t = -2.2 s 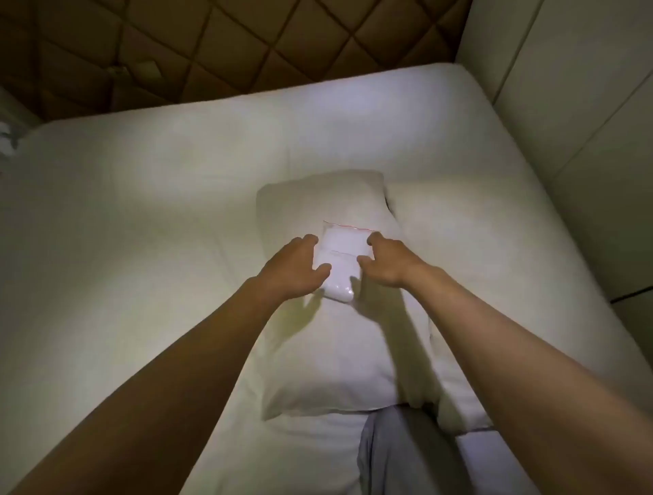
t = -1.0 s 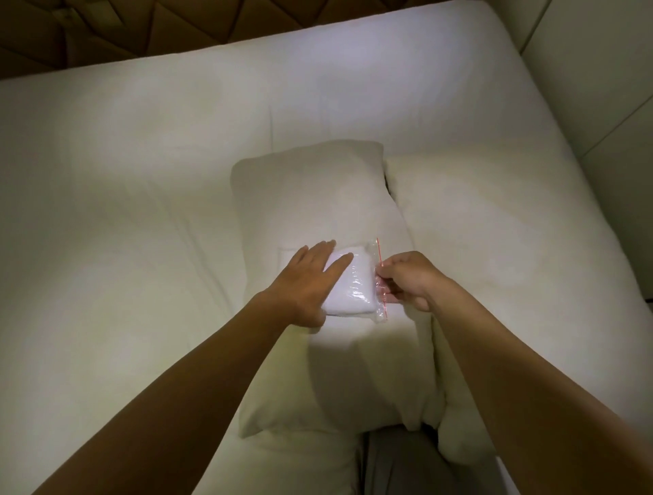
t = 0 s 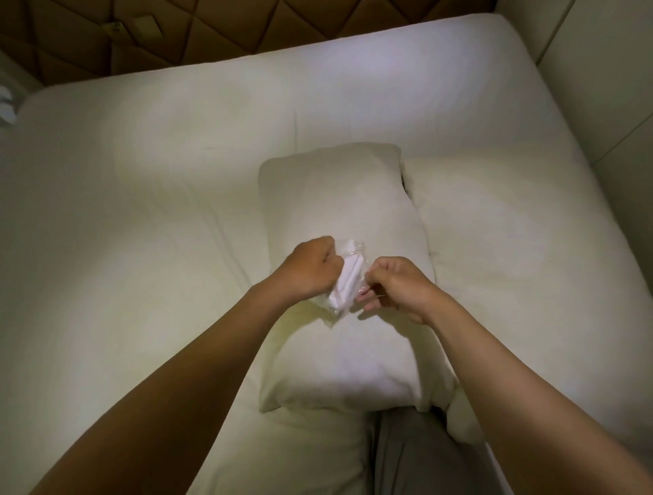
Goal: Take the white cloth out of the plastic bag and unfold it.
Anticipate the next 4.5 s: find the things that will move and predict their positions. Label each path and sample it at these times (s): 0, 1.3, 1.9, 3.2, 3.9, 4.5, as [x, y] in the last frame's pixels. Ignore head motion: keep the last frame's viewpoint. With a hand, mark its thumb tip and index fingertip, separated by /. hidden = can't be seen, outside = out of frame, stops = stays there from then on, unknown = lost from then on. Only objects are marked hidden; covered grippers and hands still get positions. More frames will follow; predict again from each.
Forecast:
clear plastic zip bag: [337, 281] [365, 291] [356, 285] [249, 276] [216, 288] [218, 279]
white cloth: [346, 280] [375, 295] [374, 288] [328, 276] [318, 276] [327, 271]
left hand: [330, 259]/[326, 266] [349, 316]/[362, 259] [357, 318]/[351, 258] [244, 302]/[226, 249] [220, 310]/[182, 281] [234, 297]/[201, 259]
right hand: [367, 282]/[371, 285] [404, 304]/[404, 304] [376, 284]/[380, 285] [336, 277]/[338, 272] [326, 278]/[324, 273] [334, 261]/[330, 265]

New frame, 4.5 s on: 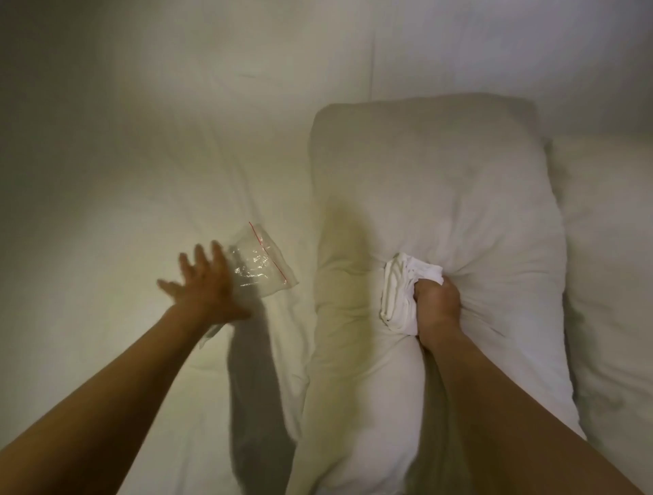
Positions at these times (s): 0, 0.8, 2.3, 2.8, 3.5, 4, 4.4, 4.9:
clear plastic zip bag: [243, 274] [233, 286] stops
white cloth: [407, 293] [412, 283] [424, 311] [425, 318] [499, 398] [517, 441] outside [469, 449]
left hand: [263, 304]/[222, 241] [392, 290]/[360, 249] [369, 290]/[352, 255] [370, 293]/[358, 255] [532, 395]/[475, 343] [396, 447]/[428, 372] [410, 415]/[450, 413] [387, 401]/[388, 335]
right hand: [421, 279]/[413, 285] [433, 266]/[424, 276] [442, 310]/[436, 294] [440, 318]/[438, 306] [503, 466]/[529, 406] [602, 434]/[598, 374] [608, 435]/[584, 436] outside/[605, 460]

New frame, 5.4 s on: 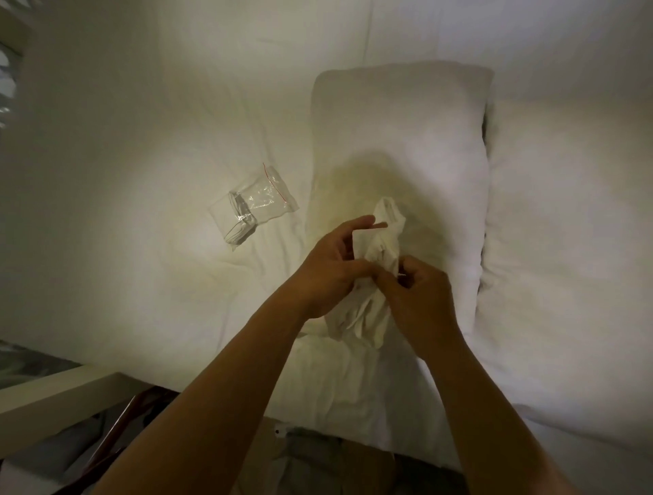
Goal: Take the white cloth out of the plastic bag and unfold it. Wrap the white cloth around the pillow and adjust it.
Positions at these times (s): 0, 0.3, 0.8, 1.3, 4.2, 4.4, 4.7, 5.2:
white cloth: [371, 276] [380, 270] [388, 231] [386, 201] hidden [417, 315] [442, 94] [411, 190]
left hand: [378, 263]/[378, 228] [316, 233]/[328, 238] [228, 171]/[243, 173] [268, 169]/[279, 163] unknown
right hand: [378, 261]/[378, 271] [440, 261]/[428, 284] [596, 235]/[572, 226] [511, 326]/[492, 322] unknown

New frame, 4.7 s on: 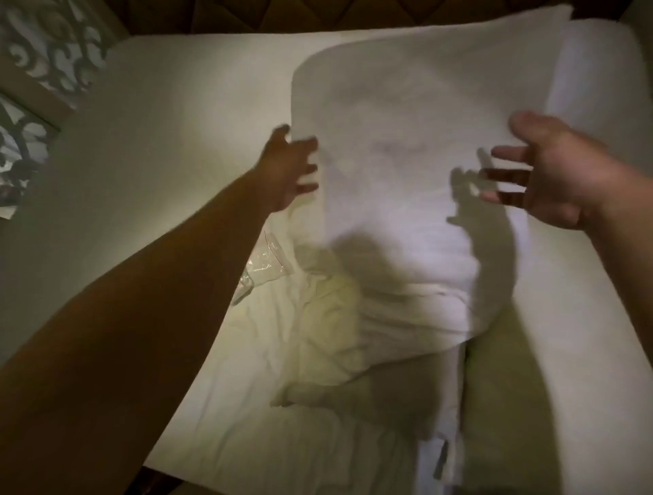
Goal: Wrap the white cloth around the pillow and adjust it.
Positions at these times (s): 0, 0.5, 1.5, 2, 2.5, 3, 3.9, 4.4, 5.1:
white cloth: [413, 194] [394, 262] [386, 287] [412, 290] [413, 283] [389, 296] [375, 326] [400, 316] [381, 314]
left hand: [321, 146]/[298, 131] [333, 336]/[315, 340] [291, 350]/[280, 347] [370, 400]/[381, 331] [361, 387]/[374, 328] [368, 372]/[372, 323] [372, 376]/[369, 334] [374, 368]/[369, 328] [374, 366]/[369, 326]
right hand: [507, 109]/[501, 116] [468, 338]/[463, 340] [498, 427]/[494, 429] [411, 381]/[413, 328] [388, 383]/[388, 329] [380, 368]/[380, 324] [389, 378]/[383, 340] [387, 377]/[383, 337] [388, 372]/[383, 332]

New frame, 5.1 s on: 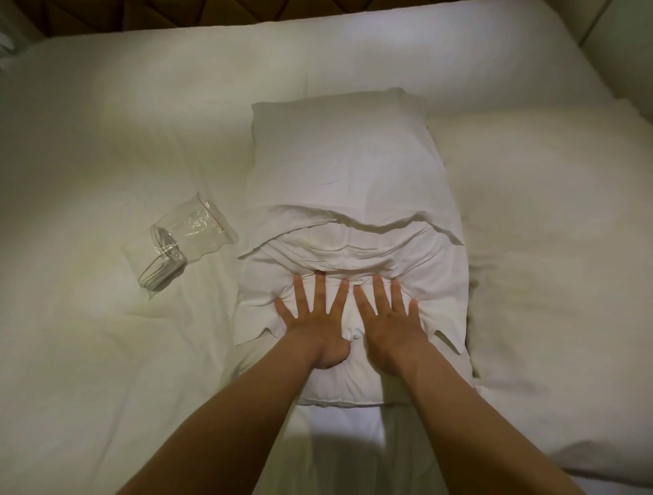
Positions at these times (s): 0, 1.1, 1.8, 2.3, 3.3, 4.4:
cream pillow: [561, 281] [561, 281] [579, 279] [580, 262] [547, 313] [373, 52]
left hand: [356, 332]/[341, 276] [313, 352]/[325, 286] [309, 369]/[327, 296] [412, 325]/[389, 305] outside/[572, 307] unknown
right hand: [374, 336]/[361, 282] [457, 336]/[472, 336] [505, 398]/[528, 351] [545, 296]/[553, 276] outside unknown

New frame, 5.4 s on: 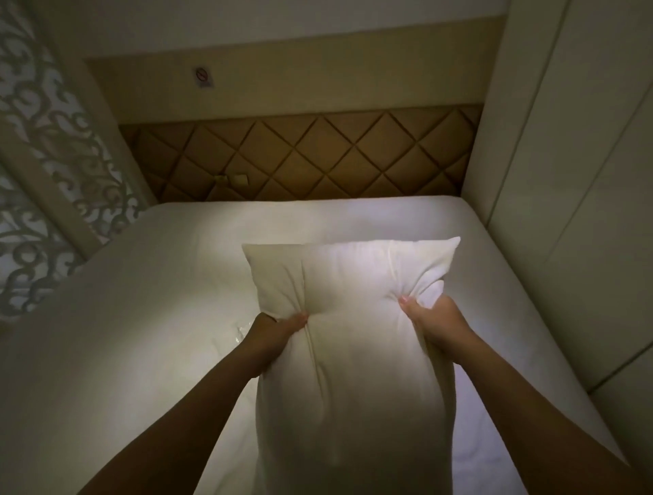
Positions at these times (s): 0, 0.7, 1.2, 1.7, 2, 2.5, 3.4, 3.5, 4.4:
cream pillow: [355, 378] [346, 362] [352, 418] [351, 383] [357, 388] [350, 383] [353, 393] [353, 394] [346, 395]
left hand: [309, 314]/[293, 313] [296, 275]/[289, 294] [320, 363]/[302, 366] [310, 321]/[294, 320] [319, 346]/[308, 319] [335, 352]/[335, 322] [376, 363]/[362, 329] [374, 365]/[362, 332] [367, 367]/[356, 345]
right hand: [396, 294]/[410, 306] [393, 289]/[397, 291] [375, 353]/[397, 358] [386, 318]/[396, 321] [354, 328]/[366, 310] [360, 339]/[373, 323] [388, 338]/[389, 340] [392, 329]/[393, 335] [363, 332]/[363, 323]

